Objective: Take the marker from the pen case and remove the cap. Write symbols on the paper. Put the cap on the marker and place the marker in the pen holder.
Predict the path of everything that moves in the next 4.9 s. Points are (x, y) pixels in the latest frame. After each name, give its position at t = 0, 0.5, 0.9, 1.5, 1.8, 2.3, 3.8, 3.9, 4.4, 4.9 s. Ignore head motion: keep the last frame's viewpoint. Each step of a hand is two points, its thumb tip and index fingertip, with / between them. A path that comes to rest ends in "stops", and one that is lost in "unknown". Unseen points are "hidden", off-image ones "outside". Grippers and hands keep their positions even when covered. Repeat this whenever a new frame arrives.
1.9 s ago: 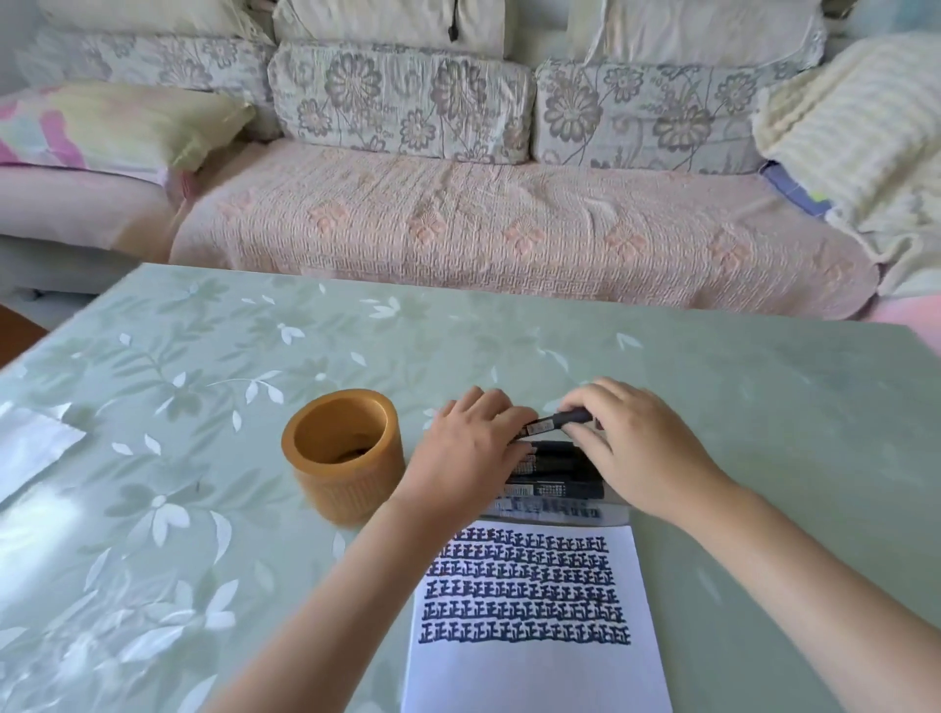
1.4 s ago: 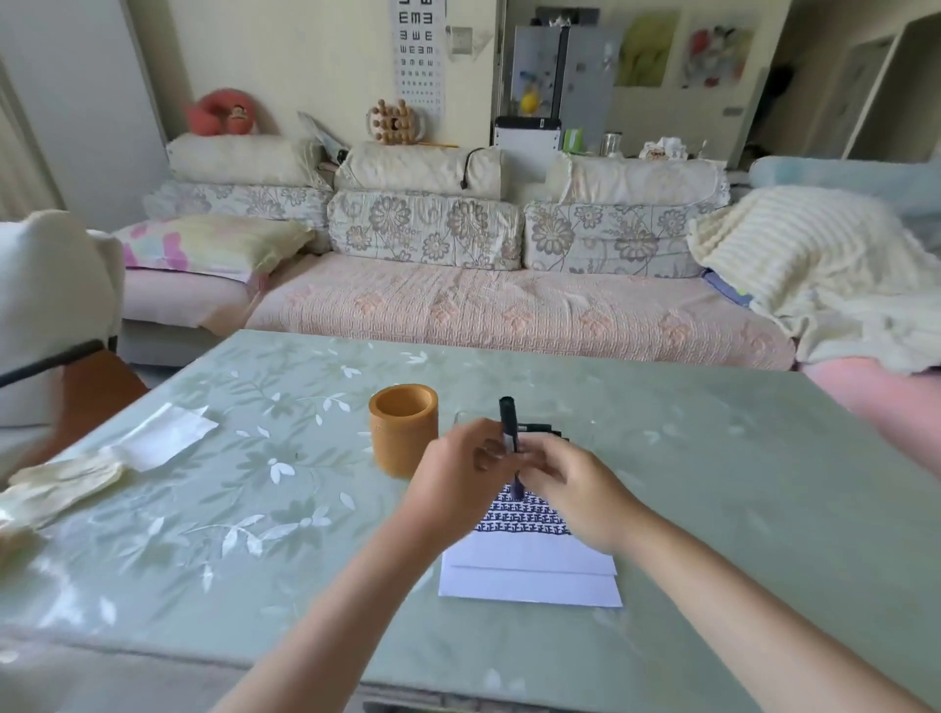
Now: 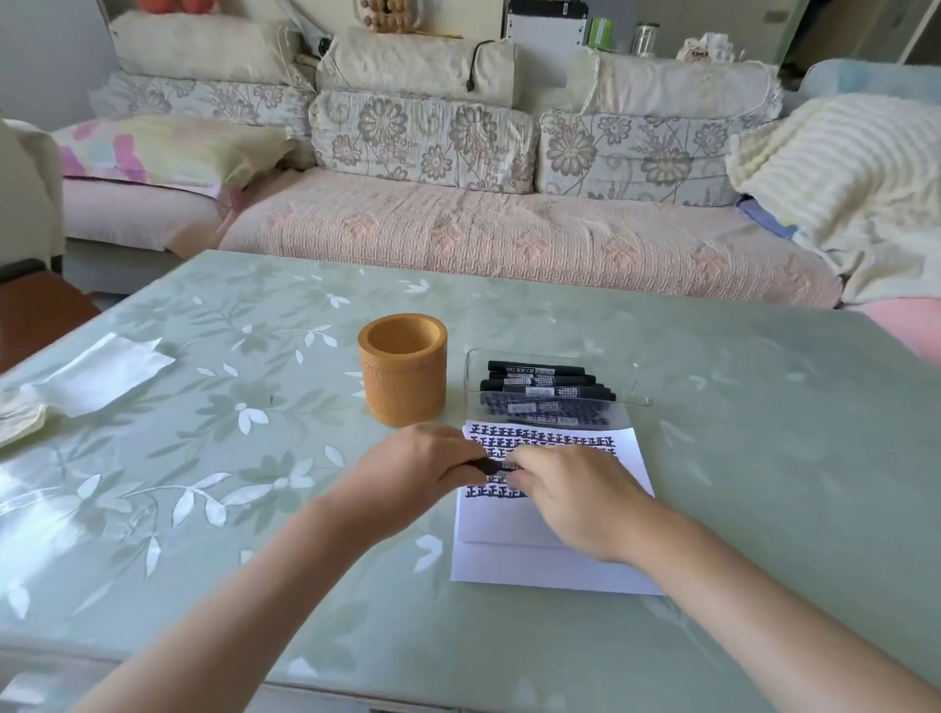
black marker: (509, 468) (551, 455) (528, 475) (541, 494) (537, 507) (530, 509) (545, 499) (543, 488) (523, 477) (512, 453)
black marker cap: (479, 465) (412, 474) (409, 472) (409, 472) (409, 472) (409, 472) (409, 472) (409, 472) (412, 476) (438, 457)
left hand: (485, 469)/(483, 472) (423, 480)/(423, 467) (461, 535)/(469, 515) (464, 559)/(473, 533) (466, 563)/(476, 533) (466, 563)/(475, 535) (470, 559)/(481, 533) (472, 556)/(485, 529) (415, 477)/(418, 461) (434, 465)/(443, 460)
right hand: (508, 470)/(518, 488) (547, 462)/(511, 429) (525, 489)/(495, 449) (484, 494)/(500, 496) (485, 507)/(506, 509) (485, 511)/(508, 512) (494, 490)/(505, 488) (499, 479)/(494, 471) (526, 451)/(507, 460) (515, 455)/(498, 441)

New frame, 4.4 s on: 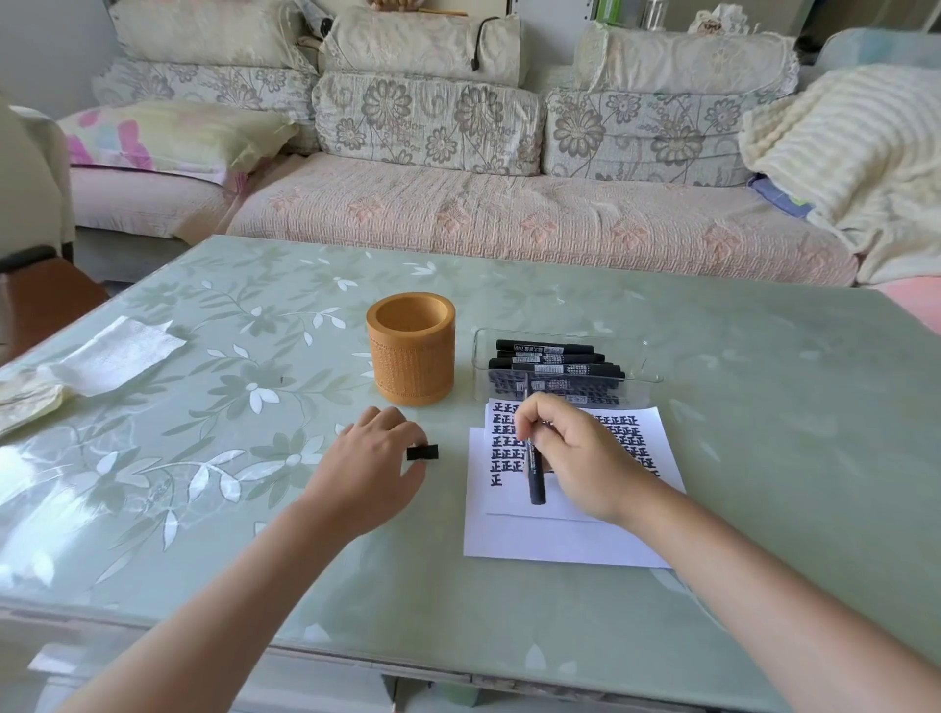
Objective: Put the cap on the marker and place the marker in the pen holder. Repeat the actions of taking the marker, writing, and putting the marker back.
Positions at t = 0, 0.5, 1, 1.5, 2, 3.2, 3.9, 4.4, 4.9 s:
black marker: (532, 453) (521, 430) (493, 454) (497, 449) (500, 381) (407, 316) stops
black marker cap: (422, 453) (448, 433) (455, 453) (465, 446) (473, 364) (402, 309) stops
black marker: hidden hidden hidden hidden hidden hidden hidden (536, 350) (563, 412)
left hand: (425, 454)/(428, 438) (444, 442)/(453, 436) (461, 456)/(469, 454) (469, 443)/(474, 446) (412, 335)/(383, 293) (448, 359)/(396, 304) (477, 404)/(487, 382) (515, 387)/(510, 333) (527, 411)/(533, 399)
right hand: (536, 427)/(517, 435) (525, 431)/(507, 418) (502, 450)/(479, 439) (493, 449)/(489, 453) (507, 383)/(479, 361) (541, 355)/(537, 356) (545, 373)/(538, 363) (553, 345)/(541, 343) (582, 428)/(576, 409)

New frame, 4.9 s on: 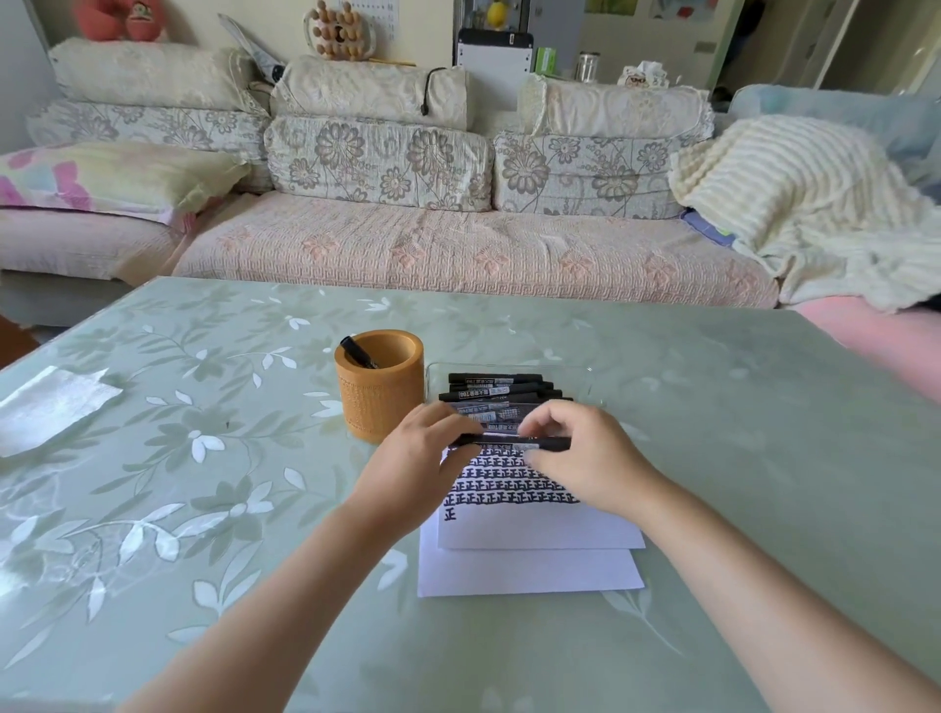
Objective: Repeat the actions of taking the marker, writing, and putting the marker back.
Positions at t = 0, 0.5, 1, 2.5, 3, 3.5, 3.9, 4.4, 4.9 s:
black marker: (510, 441) (527, 434) (494, 480) (501, 484) (511, 479) (507, 515) stops
black marker cap: hidden (509, 400) (462, 478) hidden (365, 470) stops
left hand: (476, 443)/(481, 430) (461, 433)/(471, 434) (468, 483)/(469, 476) (428, 517)/(439, 506) (437, 569)/(444, 561) (438, 567)/(444, 553) stops
right hand: (529, 455)/(522, 437) (513, 419)/(499, 415) (489, 480)/(489, 496) (516, 469)/(476, 457) (483, 475)/(490, 482) (466, 515)/(487, 518) stops

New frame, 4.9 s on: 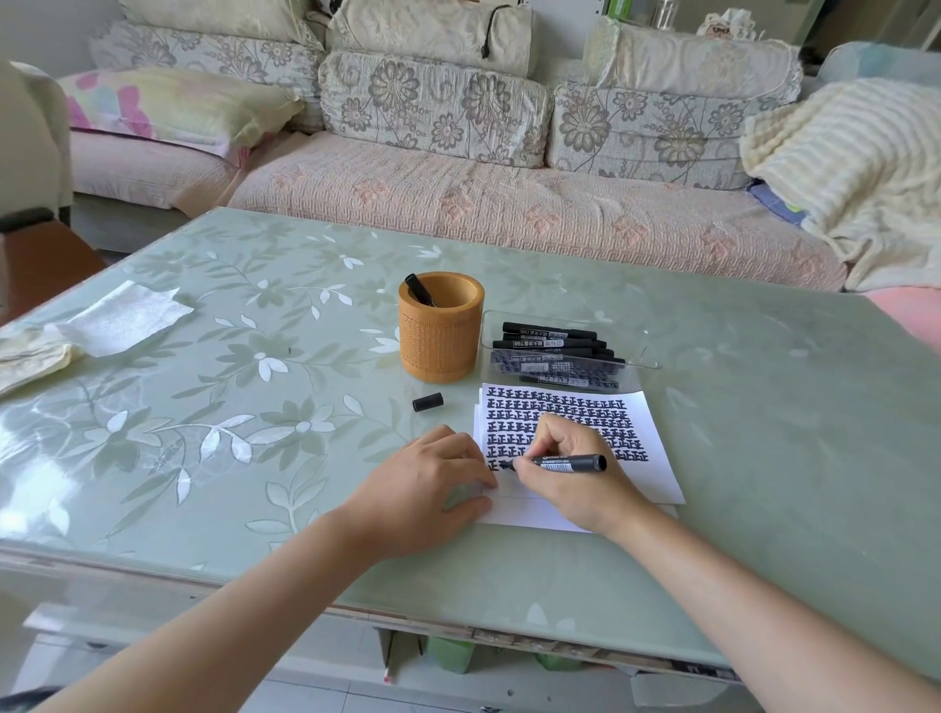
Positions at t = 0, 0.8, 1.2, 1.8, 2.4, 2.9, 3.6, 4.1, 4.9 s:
black marker: (556, 463) (574, 403) (554, 420) (538, 404) (517, 419) (521, 415) (479, 247) (437, 296) (437, 296)
black marker cap: (426, 401) (426, 401) (430, 402) (461, 399) (477, 417) (489, 409) (478, 211) (435, 291) (435, 291)
left hand: (489, 498)/(496, 486) (486, 470)/(493, 451) (430, 404)/(430, 386) (459, 407)/(471, 400) (480, 418)/(490, 412) (493, 406)/(498, 408) (435, 329)/(388, 284) (457, 328)/(401, 284) (452, 335)/(441, 315)
right hand: (518, 461)/(543, 465) (536, 404)/(541, 404) (566, 412)/(516, 380) (545, 410)/(529, 396) (528, 433)/(519, 405) (521, 420)/(521, 430) (479, 244)/(474, 241) (472, 279)/(461, 264) (552, 330)/(550, 328)

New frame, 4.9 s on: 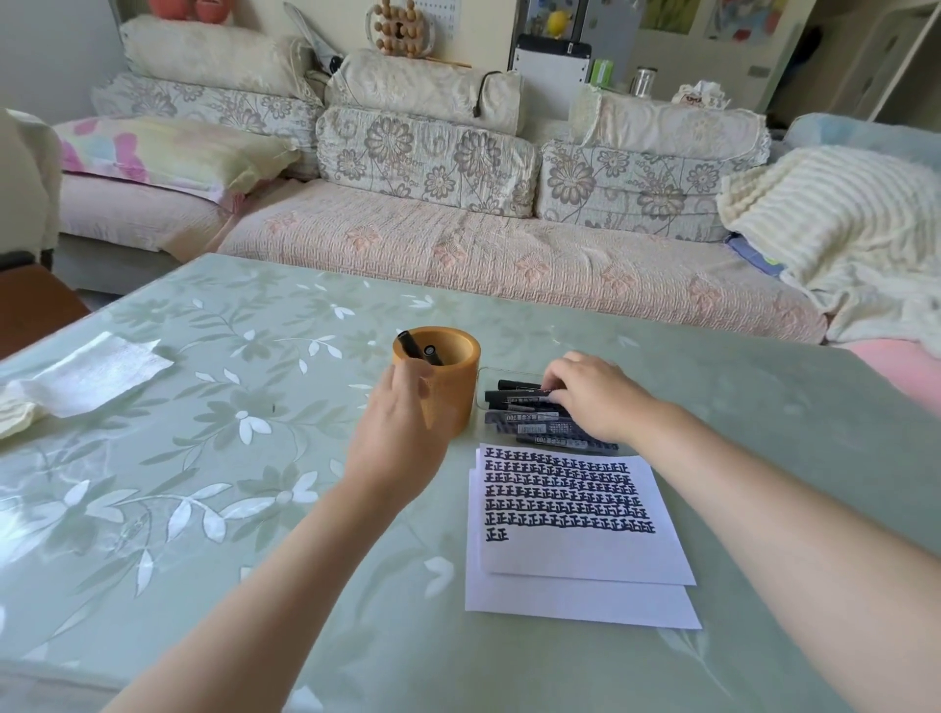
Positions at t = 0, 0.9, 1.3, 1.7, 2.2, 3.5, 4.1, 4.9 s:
black marker: hidden (576, 457) (580, 476) (560, 493) (551, 488) (571, 506) (572, 529) (569, 537)
black marker cap: hidden hidden (559, 464) (530, 481) (527, 484) (451, 480) stops
left hand: (448, 400)/(436, 378) (556, 485)/(547, 488) (537, 461)/(551, 428) (533, 491)/(540, 478) (533, 487)/(525, 489) (492, 570)/(501, 551) (492, 587)/(505, 562) (490, 587)/(502, 561)
right hand: (549, 390)/(547, 387) (580, 445)/(579, 443) (566, 474)/(564, 473) (551, 494)/(566, 515) (552, 490)/(550, 491) (545, 502)/(536, 492) (528, 529)/(551, 533) (530, 535)/(556, 541)

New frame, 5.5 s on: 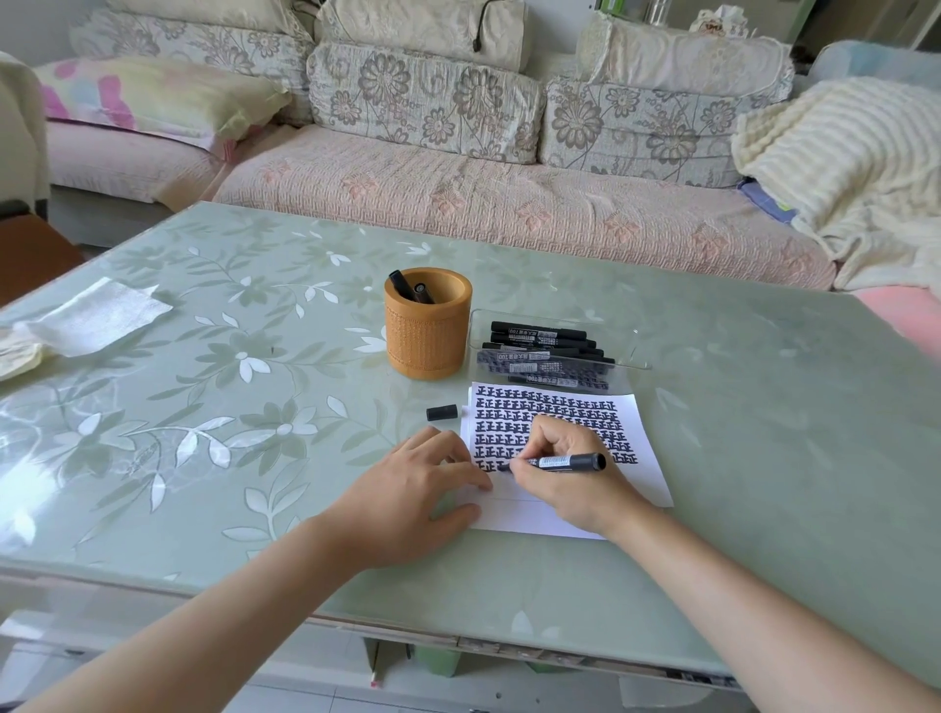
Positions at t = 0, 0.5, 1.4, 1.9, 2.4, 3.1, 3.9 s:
black marker: (556, 463) (571, 447) (539, 409) (518, 417) (516, 425) (510, 382) (425, 275)
black marker cap: (441, 413) (441, 413) (452, 405) (473, 414) (480, 424) (487, 367) (423, 264)
left hand: (478, 504)/(492, 485) (479, 499)/(492, 484) (446, 411)/(455, 401) (466, 419)/(477, 408) (478, 426)/(488, 420) (468, 353)/(467, 337) (415, 289)/(425, 248)
right hand: (516, 463)/(537, 468) (525, 446)/(543, 451) (535, 423)/(527, 400) (530, 424)/(514, 408) (510, 436)/(505, 419) (509, 391)/(498, 377) (435, 290)/(428, 285)

